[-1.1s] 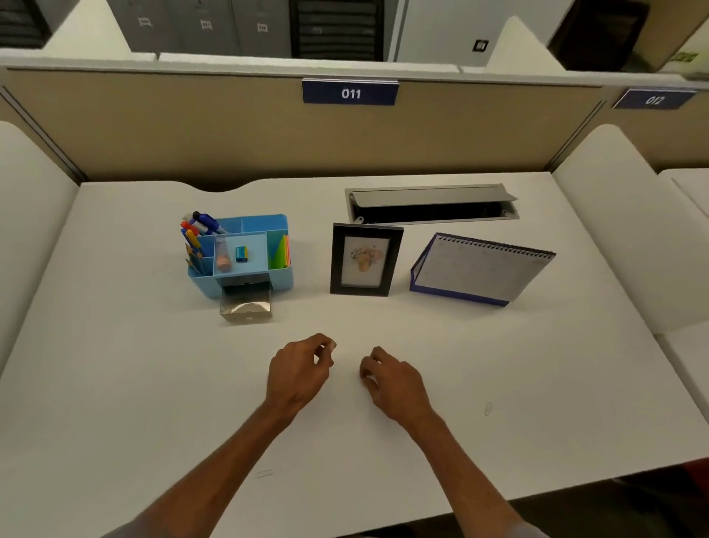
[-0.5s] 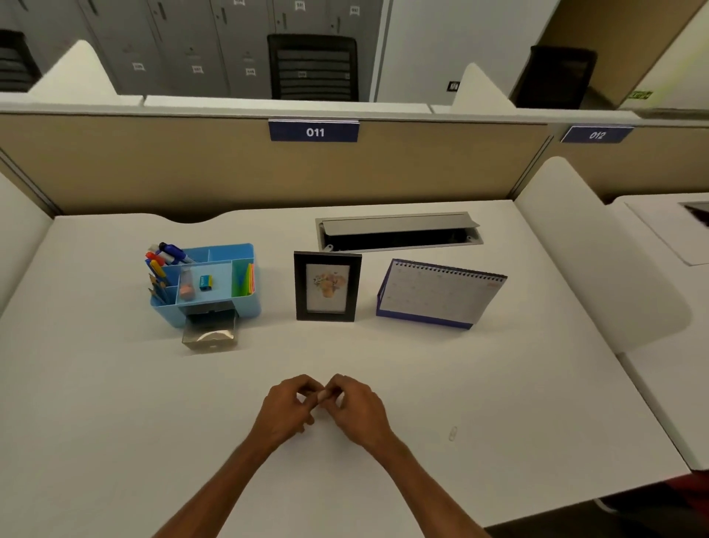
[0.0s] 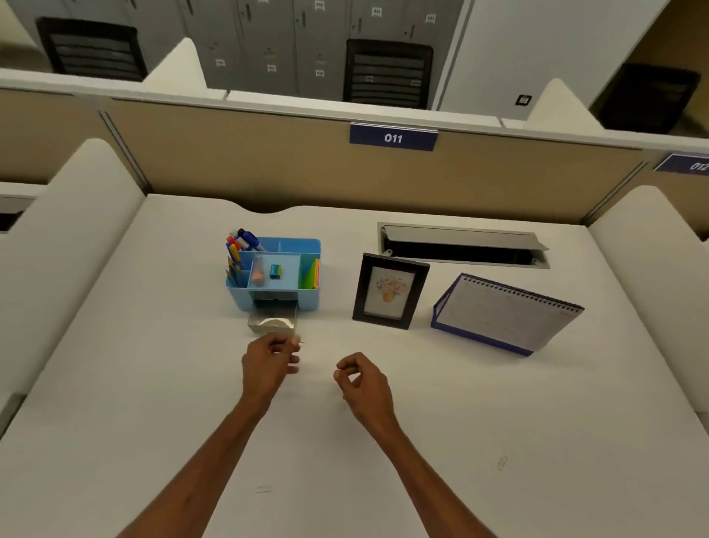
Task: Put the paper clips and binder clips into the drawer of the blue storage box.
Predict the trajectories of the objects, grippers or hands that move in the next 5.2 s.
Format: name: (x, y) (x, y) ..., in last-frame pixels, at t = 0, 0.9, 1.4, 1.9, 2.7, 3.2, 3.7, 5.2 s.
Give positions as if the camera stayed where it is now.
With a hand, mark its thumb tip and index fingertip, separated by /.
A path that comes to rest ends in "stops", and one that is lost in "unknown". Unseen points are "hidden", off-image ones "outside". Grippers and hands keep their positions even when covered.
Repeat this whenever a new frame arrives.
metal paper clip: (502, 461) (502, 461) (502, 461) hidden hidden (428, 417) hidden hidden
left hand: (296, 337)/(294, 339) (260, 309)/(252, 312) (301, 321)/(296, 325) (396, 376)/(394, 382) (434, 419)/(438, 424) (428, 414)/(427, 409) (314, 355)/(313, 356) (240, 373)/(247, 368)
right hand: (334, 371)/(339, 368) (314, 396)/(312, 392) (375, 419)/(371, 414) (498, 489)/(485, 453) (502, 478)/(495, 453) (428, 425)/(434, 408) (326, 368)/(328, 366) (324, 426)/(325, 428)

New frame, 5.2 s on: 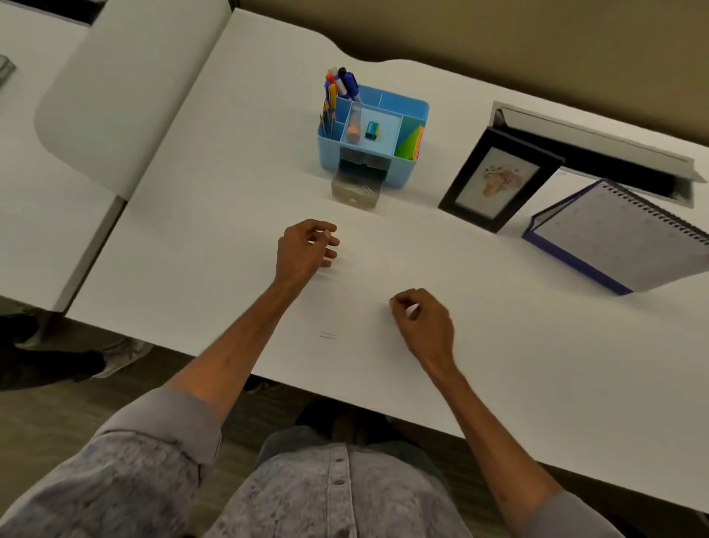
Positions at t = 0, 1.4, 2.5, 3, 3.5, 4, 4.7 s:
translucent gray drawer: (358, 187) (358, 187) (358, 187) (358, 187) (359, 186) (364, 169) (363, 167)
metal paper clip: (327, 335) hidden (366, 182) hidden hidden hidden hidden
left hand: (325, 231)/(331, 229) (336, 296)/(334, 296) (332, 201)/(333, 192) (324, 196)/(321, 183) (337, 200)/(332, 182) (333, 180)/(331, 175) (331, 171)/(336, 170)
right hand: (397, 303)/(398, 304) (334, 297)/(345, 300) (377, 182)/(379, 182) (387, 195)/(389, 190) (376, 206)/(382, 201) (375, 194)/(385, 185) (372, 199)/(382, 180)

